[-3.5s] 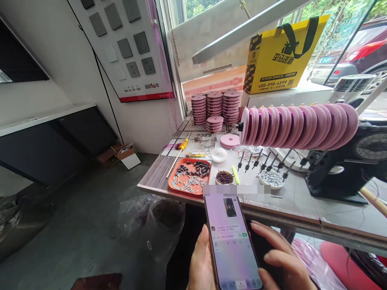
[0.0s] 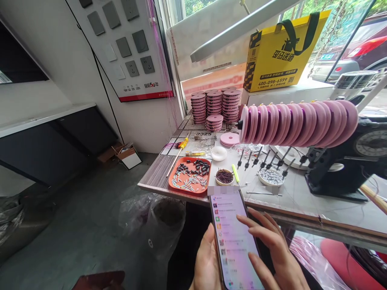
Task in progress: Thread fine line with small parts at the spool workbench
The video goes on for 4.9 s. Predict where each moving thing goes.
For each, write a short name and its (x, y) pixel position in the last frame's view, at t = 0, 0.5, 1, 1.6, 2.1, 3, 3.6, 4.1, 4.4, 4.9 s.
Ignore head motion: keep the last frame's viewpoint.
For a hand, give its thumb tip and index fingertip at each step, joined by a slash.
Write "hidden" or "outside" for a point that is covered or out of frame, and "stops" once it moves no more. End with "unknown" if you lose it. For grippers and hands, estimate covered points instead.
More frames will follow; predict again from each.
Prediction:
black smartphone: (235, 239) (236, 239) (236, 240) (236, 239) (237, 239) (238, 240) (237, 240) (235, 238) (219, 228) (220, 228)
left hand: (215, 222)/(242, 216) (217, 222)/(242, 217) (214, 222)/(242, 217) (215, 222)/(243, 216) (215, 222)/(243, 217) (215, 222)/(244, 220) (214, 222)/(245, 219) (213, 221)/(241, 218) (200, 215)/(222, 210) (204, 220)/(222, 214)
right hand: (251, 250)/(246, 234) (250, 247)/(245, 229) (265, 248)/(257, 245) (261, 245)/(253, 242) (261, 247)/(252, 241) (269, 254)/(260, 254) (264, 251)/(257, 250) (258, 254)/(256, 261) (251, 288)/outside (245, 271)/(250, 283)

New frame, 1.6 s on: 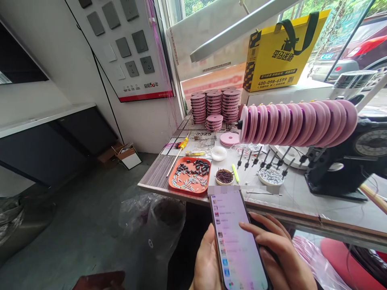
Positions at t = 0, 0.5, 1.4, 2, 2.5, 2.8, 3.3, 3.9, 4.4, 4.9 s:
black smartphone: (236, 239) (237, 239) (238, 240) (237, 240) (235, 238) (219, 227) (221, 228) (226, 229) (229, 235) (230, 235)
left hand: (215, 222)/(243, 216) (215, 222)/(243, 217) (215, 222)/(244, 220) (214, 222)/(245, 219) (213, 221)/(241, 217) (201, 215)/(222, 210) (205, 220)/(222, 214) (225, 268)/(224, 215) (209, 226)/(231, 220) (210, 226)/(231, 220)
right hand: (261, 245)/(254, 242) (262, 246)/(252, 241) (269, 254)/(260, 254) (265, 251)/(257, 250) (258, 254)/(256, 261) (251, 288)/outside (245, 271)/(250, 283) (255, 265)/(260, 278) (255, 261)/(259, 274) (255, 260)/(258, 270)

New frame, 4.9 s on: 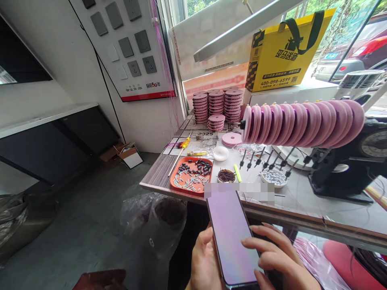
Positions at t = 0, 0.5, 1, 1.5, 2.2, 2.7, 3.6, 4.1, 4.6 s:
black smartphone: (232, 234) (233, 234) (235, 235) (238, 235) stops
left hand: (212, 226)/(234, 220) (214, 227)/(234, 215) (217, 226)/(240, 217) (218, 228)/(233, 213) (220, 229)/(234, 211) (219, 229)/(235, 213) (219, 227)/(244, 218) (219, 227)/(237, 215) (219, 228)/(239, 216)
right hand: (257, 260)/(261, 270) (259, 262)/(262, 273) (256, 255)/(254, 258) (256, 253)/(254, 251) (256, 247)/(252, 235) (258, 251)/(251, 244) (262, 252)/(257, 260) (257, 252)/(249, 245) (258, 260)/(250, 260)

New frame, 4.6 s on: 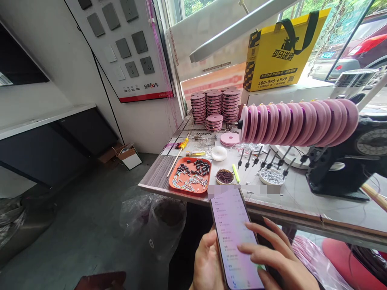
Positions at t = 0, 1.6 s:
right hand: (257, 260)/(249, 260) (266, 252)/(263, 259)

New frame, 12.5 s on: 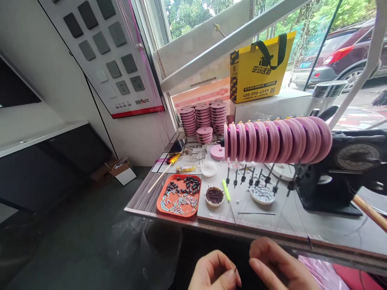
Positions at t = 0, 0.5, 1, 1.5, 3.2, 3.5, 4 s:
fine line with tiny dark part: hidden hidden (236, 288) (245, 277) (240, 281) stops

